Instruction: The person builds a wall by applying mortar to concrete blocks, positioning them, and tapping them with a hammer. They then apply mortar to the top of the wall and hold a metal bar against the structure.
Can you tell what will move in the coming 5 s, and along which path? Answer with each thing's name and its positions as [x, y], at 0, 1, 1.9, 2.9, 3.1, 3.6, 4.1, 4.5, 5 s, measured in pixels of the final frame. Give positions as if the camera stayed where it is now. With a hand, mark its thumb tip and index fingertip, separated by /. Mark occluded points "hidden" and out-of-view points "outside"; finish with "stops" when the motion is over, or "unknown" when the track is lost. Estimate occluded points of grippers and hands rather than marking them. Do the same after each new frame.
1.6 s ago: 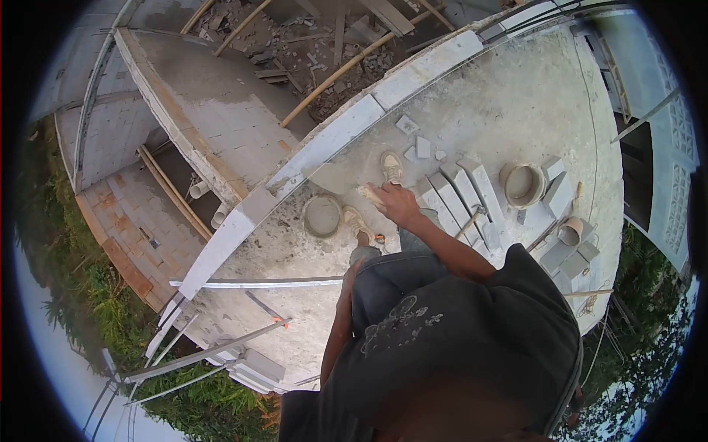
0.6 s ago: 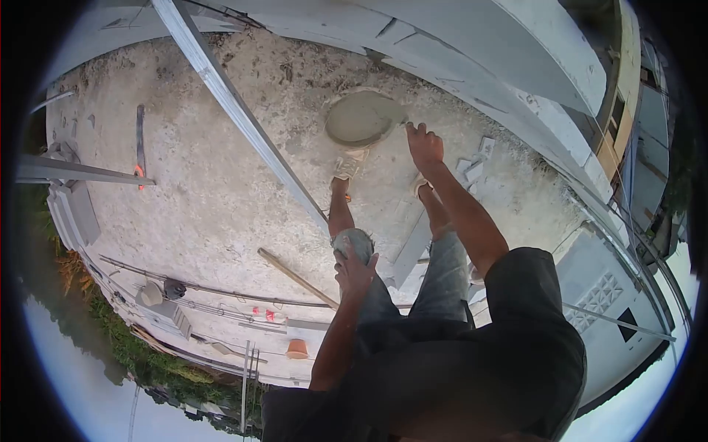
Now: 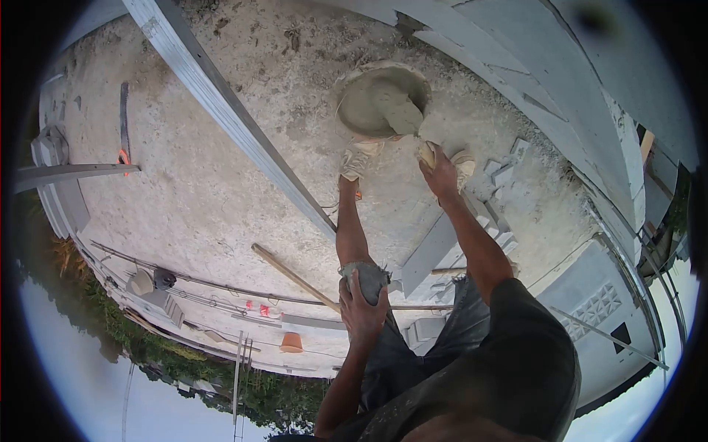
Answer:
trowel with wooden handle: [407, 122] [637, 264] [657, 244] [658, 223] [663, 236] [658, 249] [649, 263] [653, 248] [642, 263]
left hand: [384, 291]/[352, 270] [425, 333]/[395, 291] [525, 336]/[509, 299] [483, 338]/[454, 290] [494, 332]/[473, 282] [550, 311]/[538, 268] [570, 307]/[558, 266] [541, 307]/[527, 259] [520, 318]/[496, 275]
right hand: [417, 158]/[426, 142] [613, 298]/[610, 289] [657, 243]/[653, 231] [658, 226]/[651, 210] [655, 247]/[648, 241] [645, 276]/[651, 268] [630, 290]/[639, 281] [643, 263]/[637, 259] [627, 279]/[628, 280]

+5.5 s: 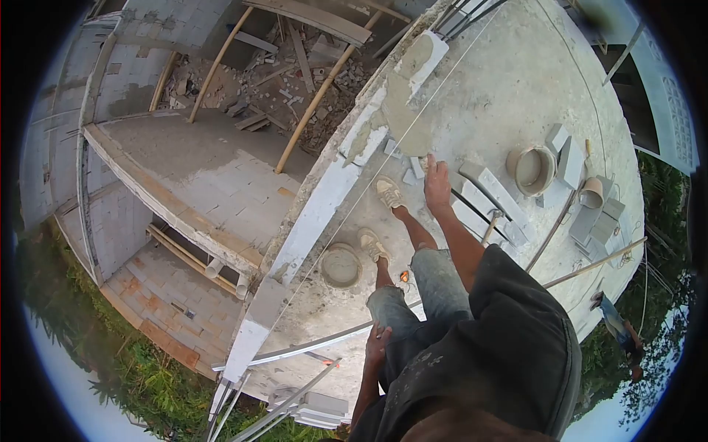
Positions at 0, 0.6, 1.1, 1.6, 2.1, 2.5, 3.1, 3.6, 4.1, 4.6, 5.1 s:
trowel with wooden handle: [412, 135] [382, 198] [334, 307] [342, 272] [342, 275] [351, 296] [308, 232] [341, 186] [353, 166] [342, 185] [392, 169]
left hand: [390, 329]/[376, 323] [386, 337]/[376, 327] [392, 343]/[384, 341] [395, 334]/[386, 335] [394, 331]/[382, 333] [406, 337]/[390, 334] [425, 340]/[411, 333] [426, 340]/[413, 333] unknown
right hand: [433, 177]/[431, 156] [420, 236]/[412, 215] [358, 307]/[348, 301] [354, 277]/[351, 267] [358, 275]/[355, 266] [376, 297]/[374, 283] [355, 216]/[335, 209] [385, 169]/[364, 168] [405, 150]/[388, 146] [387, 175]/[370, 169] [431, 194]/[427, 174]

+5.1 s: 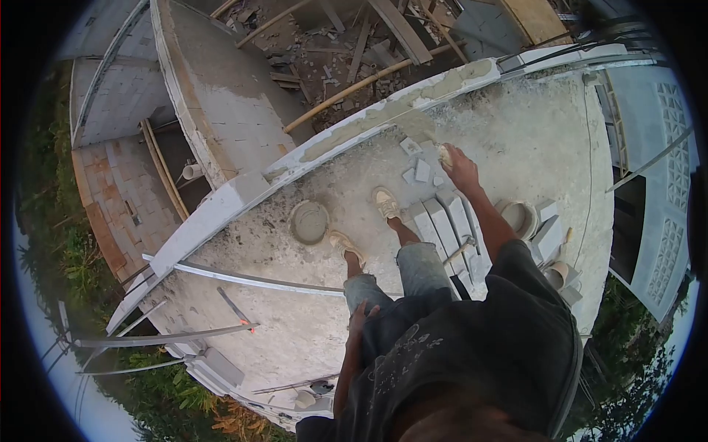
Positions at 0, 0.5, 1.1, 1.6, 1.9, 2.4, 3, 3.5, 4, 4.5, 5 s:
trowel with wooden handle: [423, 129] [428, 130] [422, 151] [444, 109] [415, 183] [330, 239] [460, 295] [468, 310] [467, 304] [434, 321] [434, 346]
long gray concrete block: [427, 229] [427, 229] [427, 229] [427, 229] [427, 229] [427, 229] [427, 229] [427, 229] [447, 264] [451, 288] [471, 320]
left hand: [378, 306]/[364, 299] [373, 301]/[358, 291] [344, 314]/[336, 305] [345, 313]/[341, 308] [349, 309]/[345, 306] [354, 314]/[348, 308] [353, 297]/[346, 282] [424, 199]/[415, 198] [428, 209]/[425, 212] [463, 289]/[453, 275] [452, 323]/[475, 316]
right hand: [443, 162]/[447, 146] [424, 167]/[435, 161] [417, 178]/[424, 179] [429, 137]/[441, 130] [406, 216]/[415, 205] [330, 265]/[339, 255] [432, 310]/[436, 308] [456, 303]/[455, 304] [457, 297]/[457, 299] [424, 316]/[421, 316] [424, 341]/[420, 341]

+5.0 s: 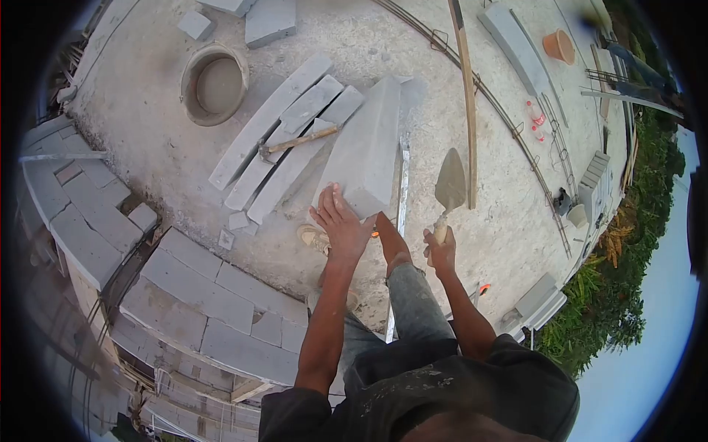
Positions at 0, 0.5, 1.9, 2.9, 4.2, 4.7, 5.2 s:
trowel with wooden handle: [449, 190] [390, 234] [410, 103] [414, 111] [256, 132] stops
long gray concrete block: [367, 149] [366, 140] [365, 146] [359, 151] [347, 162] [348, 186] [353, 248]
left hand: [372, 213]/[334, 183] [360, 198]/[331, 164] [360, 208]/[332, 170] [355, 211]/[325, 176] [351, 220]/[318, 199] [339, 234]/[309, 212] [298, 310]/[262, 290]
right hand: [426, 234]/[434, 226] [416, 246]/[421, 227] [419, 138]/[424, 127] [426, 143]/[429, 126] [398, 87]/[405, 83] [399, 84]/[391, 83] [432, 136]/[431, 138]

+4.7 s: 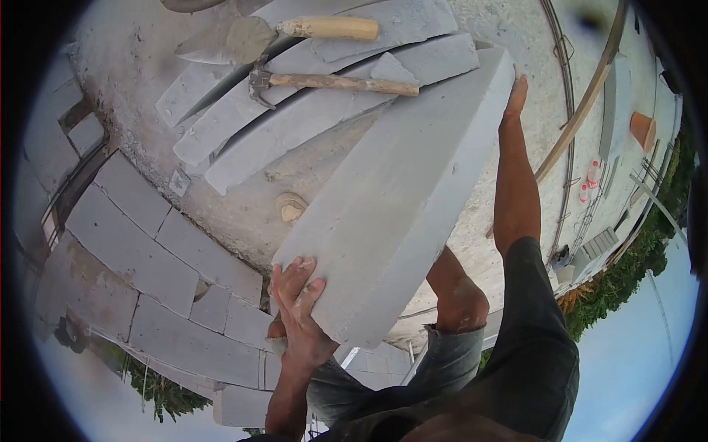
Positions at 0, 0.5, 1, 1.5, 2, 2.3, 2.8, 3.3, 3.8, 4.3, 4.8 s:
long gray concrete block: [393, 199] [367, 342] outside outside outside hidden outside [105, 398] [97, 373] [98, 366] [104, 378]
left hand: [363, 313]/[322, 280] outside/[213, 408] outside outside outside outside outside/[185, 435] [181, 430]/[177, 412] [172, 405]/[172, 399] [175, 392]/[176, 394] [167, 398]/[173, 402]
right hand: [526, 76]/[509, 65] [552, 192]/[539, 184] outside unknown

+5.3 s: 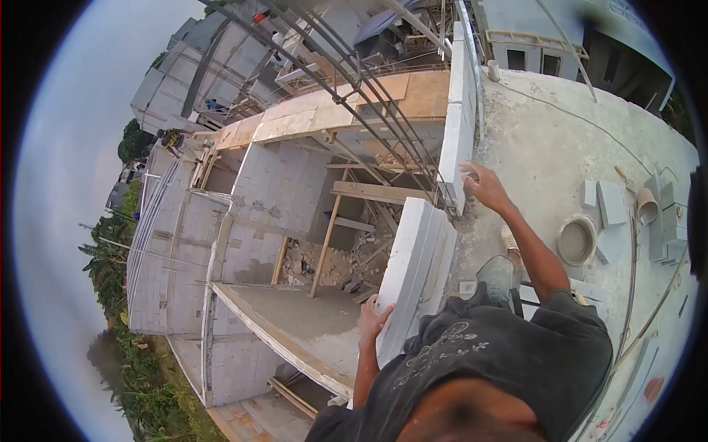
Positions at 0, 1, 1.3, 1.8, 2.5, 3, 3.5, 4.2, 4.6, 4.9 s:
left hand: [393, 306]/[374, 296] [407, 292]/[380, 276] [408, 291]/[382, 272] [405, 303]/[381, 280] [402, 310]/[379, 289] [406, 303]/[383, 281] [401, 308]/[378, 294] [398, 330]/[380, 304] stops
right hand: [466, 179]/[462, 165] [423, 126]/[417, 104] [462, 199]/[450, 194] [404, 259]/[393, 258] [418, 244]/[395, 251] [423, 232]/[398, 242] [417, 240]/[391, 240] [408, 248]/[397, 249] stops

